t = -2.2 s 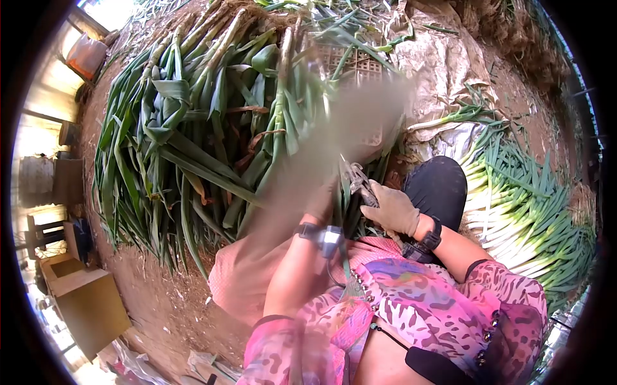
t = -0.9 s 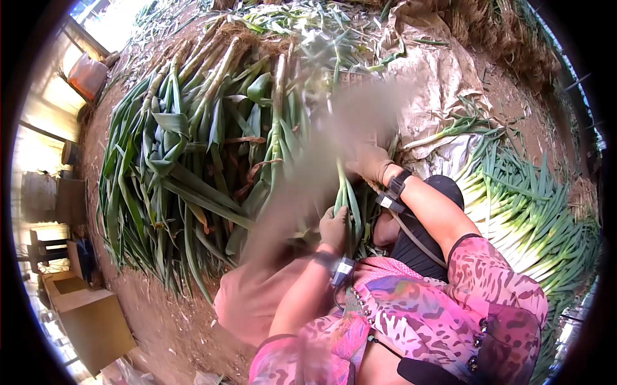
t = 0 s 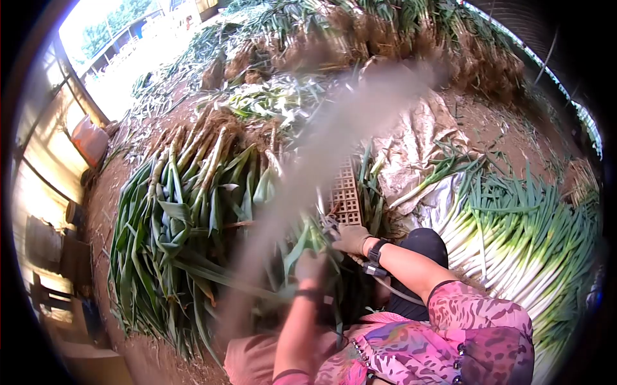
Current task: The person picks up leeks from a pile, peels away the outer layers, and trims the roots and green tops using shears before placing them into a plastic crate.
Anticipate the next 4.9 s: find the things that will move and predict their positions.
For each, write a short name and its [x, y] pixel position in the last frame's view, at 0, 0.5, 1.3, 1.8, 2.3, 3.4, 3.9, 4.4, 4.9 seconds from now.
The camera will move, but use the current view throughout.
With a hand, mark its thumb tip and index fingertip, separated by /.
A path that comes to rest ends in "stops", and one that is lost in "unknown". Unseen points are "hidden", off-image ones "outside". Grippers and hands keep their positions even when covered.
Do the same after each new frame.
metal air gun with hose: [331, 228] [350, 263] [348, 253] [346, 237] [345, 238] [343, 255] [346, 256] [350, 256] [340, 237]
thick leek with green leaves: [304, 219] [315, 223] [328, 249] [339, 252] [346, 251] hidden hidden hidden hidden
long leek with green leaves: hidden hidden hidden hidden hidden [287, 217] [302, 214] [312, 228] [323, 242]
left hand: [324, 252]/[314, 256] [334, 259]/[330, 258] [336, 266]/[333, 255] [348, 272]/[344, 261] [355, 274]/[350, 263] [312, 241]/[301, 230] [289, 244]/[281, 235] [323, 250]/[321, 250] [326, 266]/[327, 263]
right hand: [333, 245]/[343, 235] [358, 287]/[361, 271] [352, 269]/[353, 254] [337, 240]/[341, 228] [339, 240]/[346, 231] [345, 268]/[351, 256] [345, 269]/[350, 256] [347, 270]/[353, 257] [326, 235]/[329, 225]

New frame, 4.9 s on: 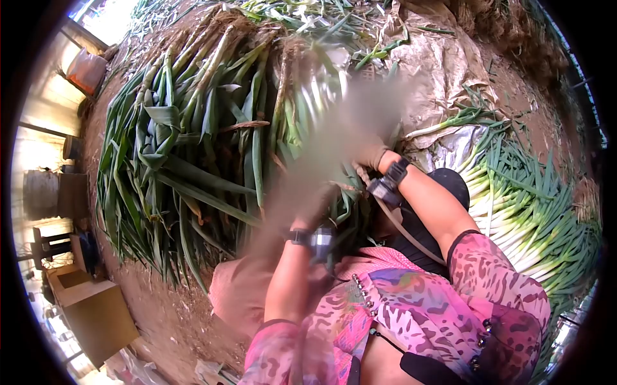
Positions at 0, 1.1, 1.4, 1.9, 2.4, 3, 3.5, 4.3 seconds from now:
metal air gun with hose: [353, 156] [352, 163] [351, 141] [351, 156] [354, 168] [355, 197] [352, 160] [349, 146]
long leek with green leaves: [333, 159] [340, 173] [341, 172] [346, 174] hidden hidden hidden hidden
long leek with green leaves: hidden hidden hidden [289, 121] [287, 123] [314, 147] [334, 163] [346, 160]
left hand: [332, 187]/[334, 184] [335, 185]/[345, 187] [341, 188]/[347, 193] [287, 152]/[277, 145] [290, 137]/[295, 140] [319, 161]/[326, 162] [330, 166]/[332, 165] [344, 168]/[339, 169]
right hand: [338, 150]/[342, 140] [340, 161]/[347, 150] [334, 136]/[343, 133] [348, 161]/[358, 152] [349, 176]/[357, 169] [356, 215]/[366, 199] [342, 161]/[347, 149] [336, 147]/[340, 138]

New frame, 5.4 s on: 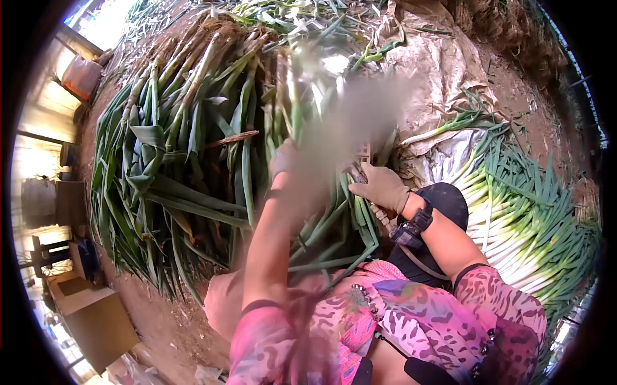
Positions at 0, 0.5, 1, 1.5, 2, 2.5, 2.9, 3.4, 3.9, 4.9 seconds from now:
metal air gun with hose: [358, 175] [339, 197] [331, 182] [332, 189] [329, 183] [337, 159] [333, 161] [334, 207] [322, 195] [328, 169]
bunch of three leeks: [289, 130] [287, 158] [284, 162] [289, 158] [289, 161] [285, 160] [288, 159] [286, 163] stops
left hand: [304, 157]/[295, 152] [308, 184]/[307, 184] [313, 174]/[302, 172] [289, 172]/[286, 166] [306, 167]/[299, 168] [306, 176]/[310, 179] [280, 173]/[285, 177] [295, 191]/[283, 187] [311, 192]/[298, 183] [312, 191]/[304, 189]
right hand: [352, 188]/[364, 176] [336, 213]/[348, 199] [325, 190]/[338, 179] [324, 200]/[336, 193] [323, 188]/[336, 178] [321, 147]/[321, 133] [316, 152]/[316, 143] [331, 219]/[341, 203] [314, 204]/[326, 191] [312, 163]/[319, 150]

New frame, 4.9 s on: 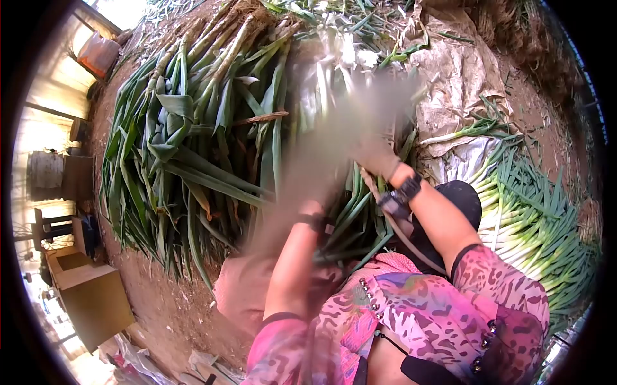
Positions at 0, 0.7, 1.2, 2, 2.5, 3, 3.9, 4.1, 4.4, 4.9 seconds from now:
metal air gun with hose: [357, 157] [342, 156] [349, 193] [341, 161] [337, 181] [338, 158] hidden hidden hidden [369, 143]
bunch of three leeks: [320, 149] [315, 147] [312, 149] [315, 154] [312, 151] [314, 151] [314, 131] [308, 134] [302, 133] [288, 148]
left hand: [340, 176]/[332, 174] [333, 172]/[322, 168] [314, 166]/[305, 163] [328, 168]/[320, 161] [329, 173]/[320, 166] [322, 173]/[312, 171] [322, 139]/[308, 132] [314, 141]/[308, 140] [310, 138]/[307, 128] [316, 150]/[312, 139]
right hand: [342, 148]/[348, 137] [331, 153]/[338, 147] [344, 209]/[354, 198] [316, 143]/[326, 147] [331, 177]/[338, 172] [314, 136]/[327, 139] [335, 124]/[338, 121] [318, 124]/[325, 124] [320, 115]/[327, 116] [297, 168]/[297, 148]

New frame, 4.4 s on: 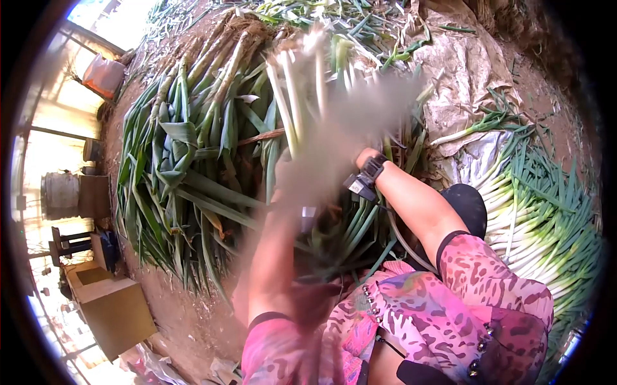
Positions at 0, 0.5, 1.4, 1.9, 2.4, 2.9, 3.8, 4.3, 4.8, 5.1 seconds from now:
bunch of three leeks: [304, 149] [293, 140] [308, 145] [311, 149] [151, 93] [83, 147] [181, 333] [129, 206] [338, 97] [464, 162]
handful of peeled leek skins: hidden [283, 53] outside outside [367, 277] hidden hidden hidden hidden hidden
left hand: [311, 155]/[309, 144] [302, 181]/[302, 167] [309, 195]/[306, 180] [310, 204]/[307, 186] [72, 173]/[51, 146] unknown
right hand: [321, 130]/[329, 129] [295, 191]/[295, 171] outside outside [378, 271]/[374, 259] outside/[224, 352] [335, 359]/[323, 332] [384, 334]/[379, 315] [493, 270]/[507, 255] [537, 257]/[545, 238]

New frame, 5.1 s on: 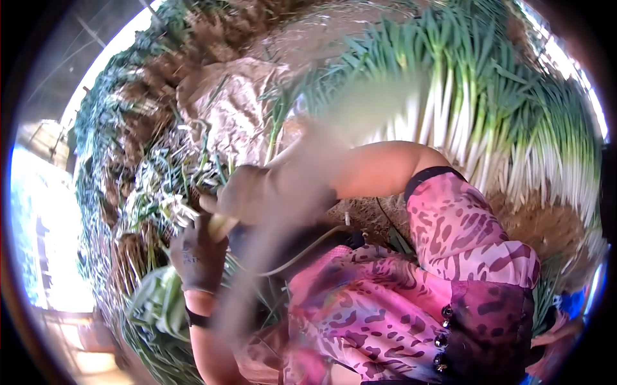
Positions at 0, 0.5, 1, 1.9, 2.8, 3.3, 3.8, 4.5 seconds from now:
metal air gun with hose: hidden hidden hidden [231, 261] [196, 253] [237, 195] hidden hidden
bunch of three leeks: [255, 183] [407, 103] [336, 125] stops
left hand: [224, 235]/[208, 216] [197, 224]/[181, 210] [195, 297]/[187, 293] [195, 279]/[190, 279] [181, 264]/[170, 258] [198, 314]/[200, 314] [161, 305]/[158, 299] [201, 268]/[199, 259]
right hand: [238, 214]/[218, 201] [417, 89]/[428, 92] [419, 73]/[430, 83] [217, 274]/[222, 267] [173, 266]/[177, 255] [225, 194]/[225, 189] [188, 239]/[195, 227] [179, 250]/[188, 252]

